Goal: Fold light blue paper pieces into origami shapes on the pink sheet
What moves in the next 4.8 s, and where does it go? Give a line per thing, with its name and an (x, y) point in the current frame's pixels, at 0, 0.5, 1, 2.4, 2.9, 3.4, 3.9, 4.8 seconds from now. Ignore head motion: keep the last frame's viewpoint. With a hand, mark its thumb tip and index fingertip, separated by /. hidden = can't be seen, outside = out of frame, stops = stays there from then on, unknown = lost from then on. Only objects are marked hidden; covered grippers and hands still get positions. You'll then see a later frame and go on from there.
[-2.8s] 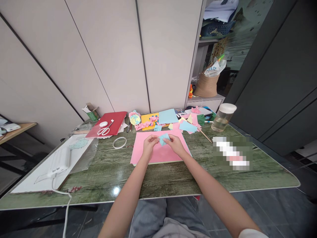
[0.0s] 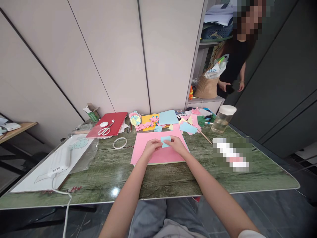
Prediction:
folded light blue origami piece: (165, 141) (164, 138) (163, 137) (160, 139) (161, 139) (161, 138) (160, 137) (157, 136)
left hand: (163, 144)/(162, 143) (161, 141)/(160, 140) (161, 141)/(161, 140) (161, 141)/(161, 138) (162, 143)/(162, 140) (162, 142)/(161, 139) (160, 141)/(159, 137) (158, 140)/(157, 137)
right hand: (166, 141)/(167, 142) (165, 143)/(164, 139) (165, 142)/(165, 140) (164, 144)/(165, 145) (166, 140)/(166, 136) (166, 141)/(166, 141) (166, 143)/(163, 142) (167, 146)/(160, 143)

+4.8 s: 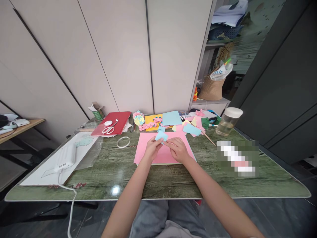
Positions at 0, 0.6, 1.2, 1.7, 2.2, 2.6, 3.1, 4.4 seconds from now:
folded light blue origami piece: (161, 137) (165, 139) stops
left hand: (162, 140)/(162, 137) (166, 142)/(165, 140) (167, 143)/(165, 144) (167, 144)/(166, 144) (168, 145)/(168, 142) (169, 148)/(168, 145) (166, 143)/(166, 145) (168, 145)/(167, 143)
right hand: (171, 147)/(164, 144) (169, 142)/(170, 143) (170, 141)/(168, 143) (169, 142)/(167, 142) (169, 142)/(168, 142) (170, 141)/(169, 143) (169, 141)/(171, 144) (170, 140)/(169, 138)

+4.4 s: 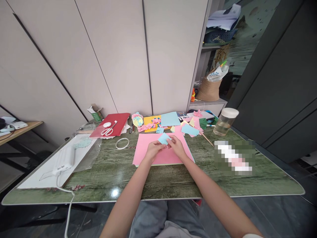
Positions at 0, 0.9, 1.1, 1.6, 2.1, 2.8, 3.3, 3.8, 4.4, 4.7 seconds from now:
left hand: (166, 146)/(165, 144) (167, 148)/(165, 144) (167, 147)/(165, 144) (166, 147)/(164, 144) (165, 147)/(165, 143) (164, 146)/(165, 142) (165, 147)/(165, 144) (164, 142)/(165, 149) stops
right hand: (168, 140)/(167, 139) (167, 142)/(166, 144) (167, 142)/(167, 144) (167, 143)/(167, 144) (168, 144)/(167, 145) (166, 147)/(166, 151) (167, 144)/(168, 147) (167, 142)/(168, 148) (167, 144)/(167, 148) (167, 146)/(168, 150)

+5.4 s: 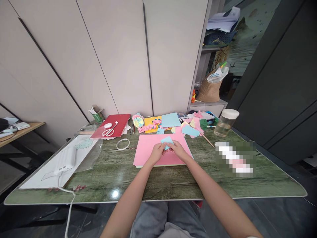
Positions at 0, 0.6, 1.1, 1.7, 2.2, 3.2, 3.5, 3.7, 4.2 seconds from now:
folded light blue origami piece: (167, 142) (167, 141) (166, 140) (168, 140) (168, 143) (167, 138) (166, 139) (167, 139) (170, 129)
left hand: (165, 143)/(167, 151) (166, 143)/(167, 151) (166, 143)/(167, 149) (168, 145)/(169, 151) (164, 142)/(164, 150) (167, 144)/(167, 149) (167, 145)/(167, 150) (167, 145)/(167, 151) (171, 148)/(171, 155)
right hand: (168, 143)/(168, 147) (168, 145)/(169, 148) (169, 145)/(169, 149) (170, 144)/(171, 148) (168, 144)/(170, 149) (169, 142)/(169, 147) (169, 144)/(170, 149) (169, 143)/(170, 149) (171, 131)/(172, 136)

